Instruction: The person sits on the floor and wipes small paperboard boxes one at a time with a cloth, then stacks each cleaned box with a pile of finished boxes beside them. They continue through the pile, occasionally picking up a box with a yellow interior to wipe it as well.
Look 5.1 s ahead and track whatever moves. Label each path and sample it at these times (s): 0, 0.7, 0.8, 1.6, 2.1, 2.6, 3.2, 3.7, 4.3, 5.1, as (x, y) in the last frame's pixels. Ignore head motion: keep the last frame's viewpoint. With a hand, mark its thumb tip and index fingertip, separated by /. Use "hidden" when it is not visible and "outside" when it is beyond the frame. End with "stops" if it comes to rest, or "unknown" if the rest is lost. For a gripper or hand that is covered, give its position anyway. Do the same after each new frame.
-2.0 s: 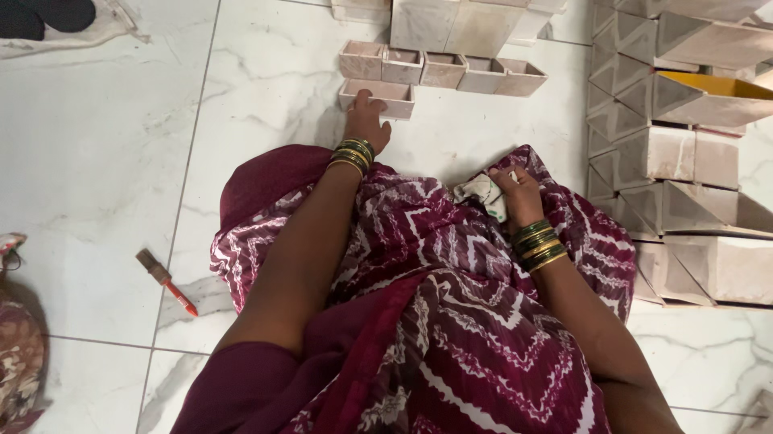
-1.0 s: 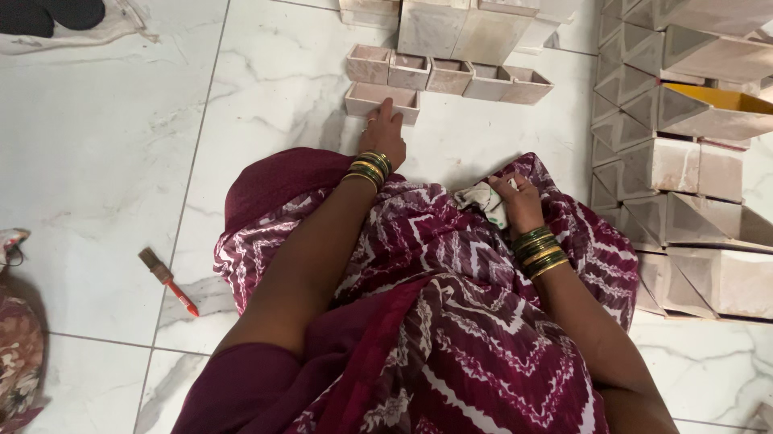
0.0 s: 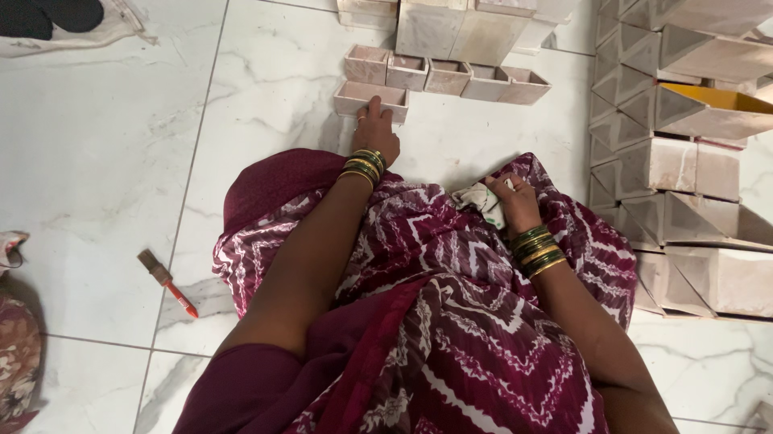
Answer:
long trapezoid paperboard box: (371, 101) (322, 93) (309, 90) (298, 67) (303, 83) (327, 128) (437, 160) (474, 149) (491, 132) (508, 120)
white patterned cloth: (479, 201) (480, 202) (480, 203) (475, 202) (472, 203) (473, 201) (475, 198) (474, 193) (495, 166) (505, 150)
left hand: (393, 136)/(387, 115) (357, 113)/(335, 102) (346, 109)/(324, 99) (332, 83)/(311, 69) (335, 89)/(320, 83) (362, 119)/(359, 121) (423, 183)/(436, 155) (444, 161)/(449, 137) (445, 175)/(453, 126) (443, 180)/(454, 155)
right hand: (489, 180)/(492, 187) (488, 180)/(490, 188) (488, 180)/(490, 188) (483, 180)/(483, 186) (479, 182)/(481, 191) (477, 181)/(481, 189) (473, 183)/(481, 161) (480, 178)/(491, 150) (498, 143)/(507, 141) (513, 127)/(522, 124)

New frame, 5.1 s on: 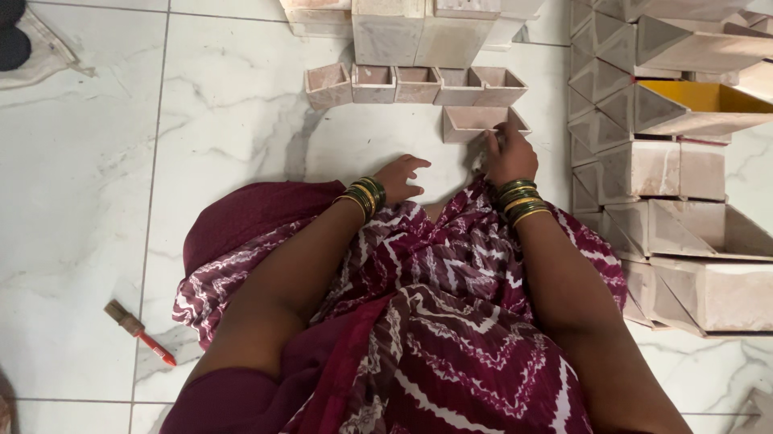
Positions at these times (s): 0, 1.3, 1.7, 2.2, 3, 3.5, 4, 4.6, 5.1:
small paperboard box: (329, 86) (383, 133) (409, 196) (507, 139) (502, 103) stops
white patterned cloth: (481, 158) (454, 176) (464, 215) (496, 176) (500, 141) (502, 144) hidden hidden hidden
left hand: (420, 192)/(429, 164) (361, 125)/(366, 123) (373, 191)/(385, 186) (394, 173)/(405, 170) (406, 176)/(416, 174) stops
right hand: (487, 134)/(497, 129) (443, 184)/(452, 178) (441, 209)/(451, 156) (479, 155)/(524, 107) (484, 107)/(529, 84) (491, 97)/(533, 78) (487, 121)/(536, 99) (486, 125)/(539, 83) (477, 127)/(536, 84)

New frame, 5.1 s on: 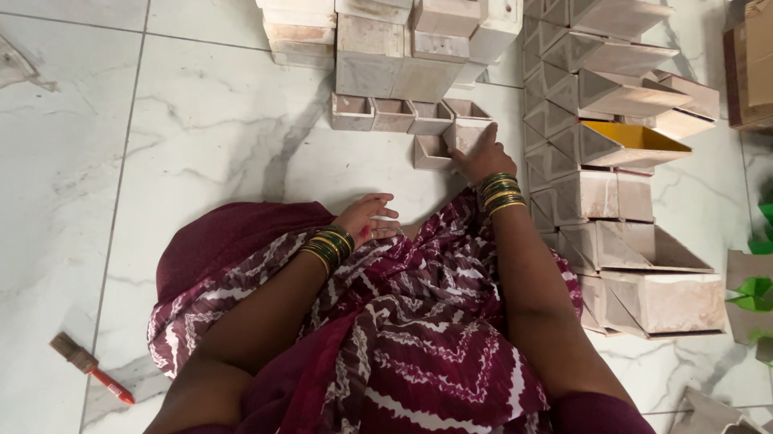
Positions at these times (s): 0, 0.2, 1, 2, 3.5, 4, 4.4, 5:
paperboard box with yellow interior: (628, 143) (628, 143) (628, 143) (628, 143) (628, 143) (621, 144) (602, 139) (399, 194)
white patterned cloth: hidden (483, 184) (493, 171) (473, 214) (680, 259) (614, 177) (575, 165) (449, 232)
left hand: (383, 201)/(391, 199) (383, 201)/(391, 198) (383, 200)/(391, 198) (379, 202)/(387, 196) (370, 197)/(378, 192) (382, 229)/(398, 222) (379, 206)/(395, 205) (372, 199)/(390, 187)
right hand: (448, 155)/(498, 120) (468, 142)/(508, 125) (497, 143)/(505, 107) (467, 226)/(475, 218) (631, 275)/(660, 257) (637, 172)/(655, 143) (580, 163)/(600, 144) (459, 235)/(450, 223)

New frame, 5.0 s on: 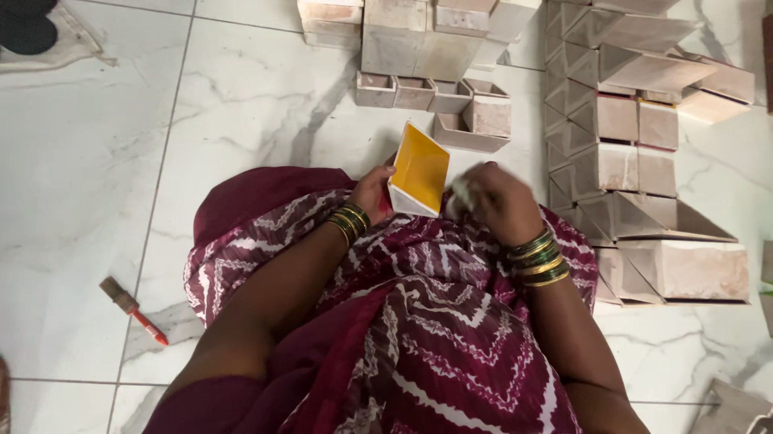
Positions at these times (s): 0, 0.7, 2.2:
paperboard box with yellow interior: (418, 171) (428, 183) (424, 183)
white patterned cloth: (464, 193) (427, 187) (471, 200)
left hand: (391, 167)/(409, 159) (405, 195)/(422, 158) (390, 172)/(417, 176)
right hand: (473, 196)/(465, 183) (437, 206)/(421, 196) (475, 168)/(472, 164)

